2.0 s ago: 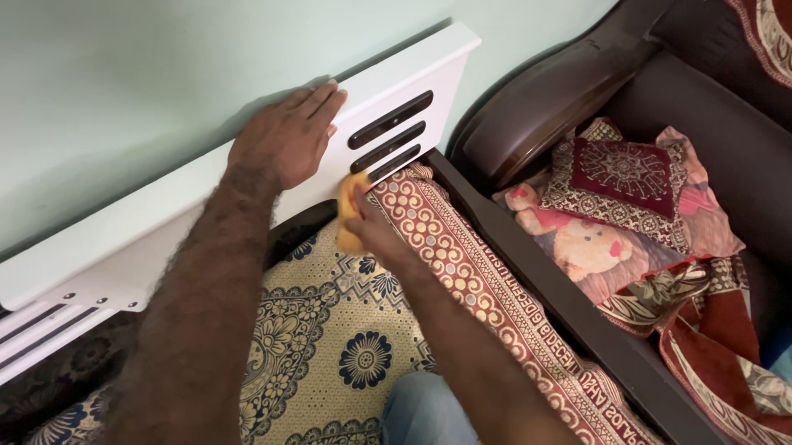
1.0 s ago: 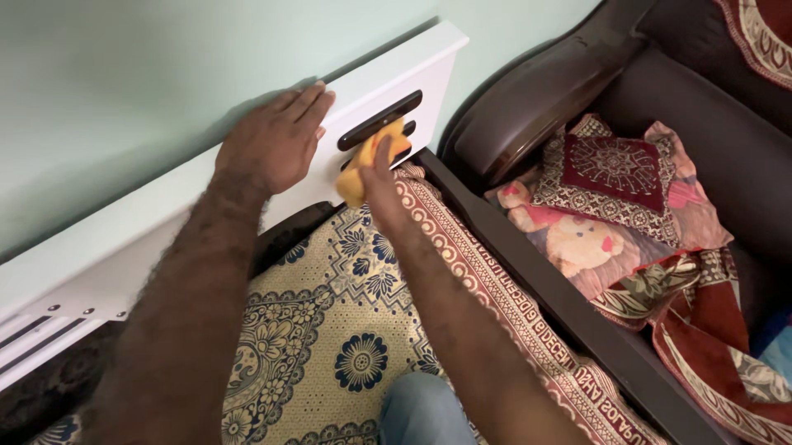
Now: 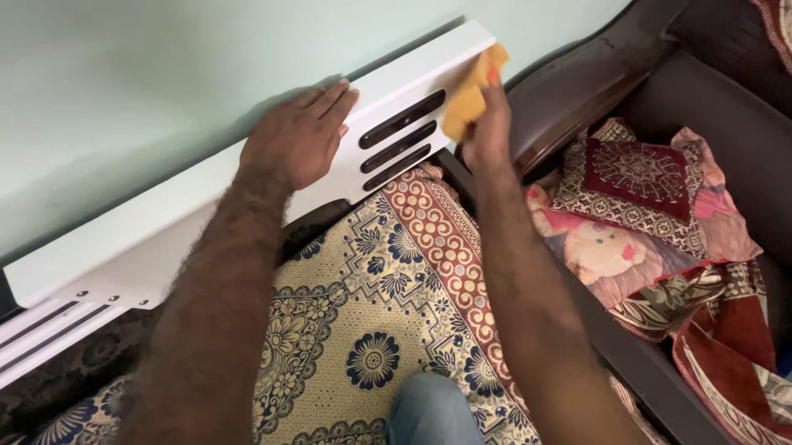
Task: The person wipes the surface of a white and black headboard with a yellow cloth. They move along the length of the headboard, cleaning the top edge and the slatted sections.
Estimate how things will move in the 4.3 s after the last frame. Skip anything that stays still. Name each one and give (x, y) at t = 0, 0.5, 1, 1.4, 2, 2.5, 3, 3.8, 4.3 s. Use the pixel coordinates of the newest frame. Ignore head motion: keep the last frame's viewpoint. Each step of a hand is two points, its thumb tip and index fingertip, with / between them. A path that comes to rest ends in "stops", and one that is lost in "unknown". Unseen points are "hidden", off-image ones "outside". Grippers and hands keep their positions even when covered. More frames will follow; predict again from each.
yellow cleaning cloth: (473, 93) (402, 123) (345, 163) (352, 178) (365, 206) (398, 218) (480, 88) (461, 108) (447, 155)
right hand: (491, 86)/(483, 71) (406, 130)/(421, 97) (324, 207)/(335, 159) (353, 216)/(346, 189) (364, 246)/(360, 214) (404, 240)/(403, 208) (471, 106)/(502, 70) (442, 153)/(447, 118) (418, 179)/(428, 154)

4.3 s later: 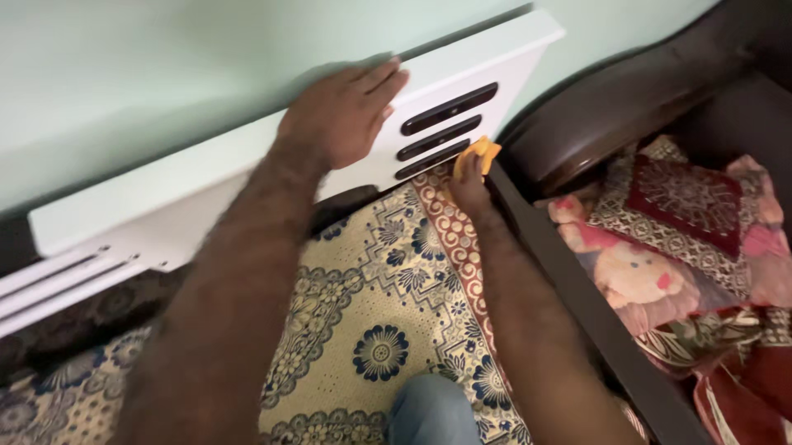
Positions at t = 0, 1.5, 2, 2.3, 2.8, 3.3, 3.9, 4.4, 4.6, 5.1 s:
yellow cleaning cloth: (479, 155) (478, 135) (447, 157) (426, 166) (374, 231) (505, 107) (427, 151) (442, 196) (560, 139) (485, 96)
left hand: (381, 114)/(394, 75) (388, 120)/(400, 82) (387, 123)/(402, 83) (385, 122)/(401, 81) (386, 123)/(402, 82) (386, 126)/(409, 89) (382, 127)/(409, 89) (383, 124)/(413, 88) (377, 127)/(409, 90) (377, 127)/(406, 90)
right hand: (446, 175)/(460, 151) (455, 145)/(481, 126) (427, 164)/(441, 153) (405, 176)/(429, 160) (396, 255)/(381, 229) (487, 122)/(520, 107) (409, 166)/(433, 142) (466, 223)/(452, 197) (551, 152)/(565, 140) (465, 105)/(498, 80)

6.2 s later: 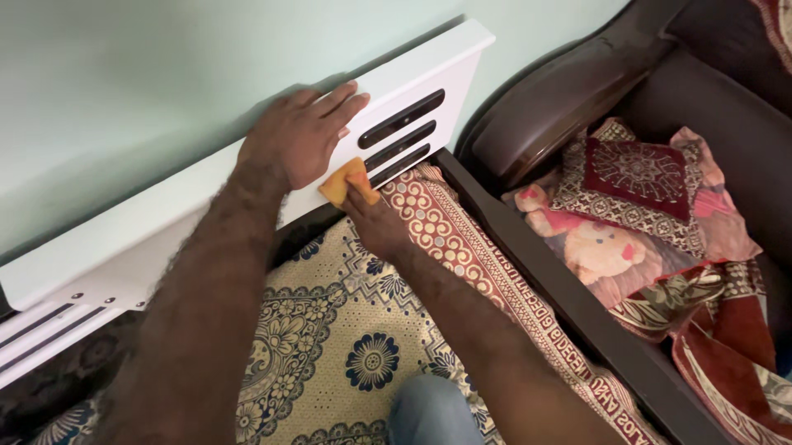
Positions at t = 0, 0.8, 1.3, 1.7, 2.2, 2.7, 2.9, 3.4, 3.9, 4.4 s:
yellow cleaning cloth: (348, 182) (401, 206) (393, 88) (440, 55) (380, 76) (466, 35) (466, 32) (409, 72) (295, 125) (216, 174)
left hand: (337, 134)/(360, 95) (338, 130)/(360, 97) (343, 137)/(349, 98) (338, 139)/(341, 95) (336, 140)/(342, 98) (335, 140)/(340, 98) (333, 140)/(339, 98) (327, 145)/(332, 100) (262, 191)/(266, 149) (111, 280)/(103, 230)
right hand: (359, 222)/(343, 199) (402, 247)/(415, 195) (383, 149)/(379, 89) (466, 99)/(444, 50) (400, 122)/(374, 84) (480, 77)/(469, 28) (474, 78)/(470, 22) (409, 125)/(401, 65) (300, 185)/(281, 123) (266, 220)/(199, 166)

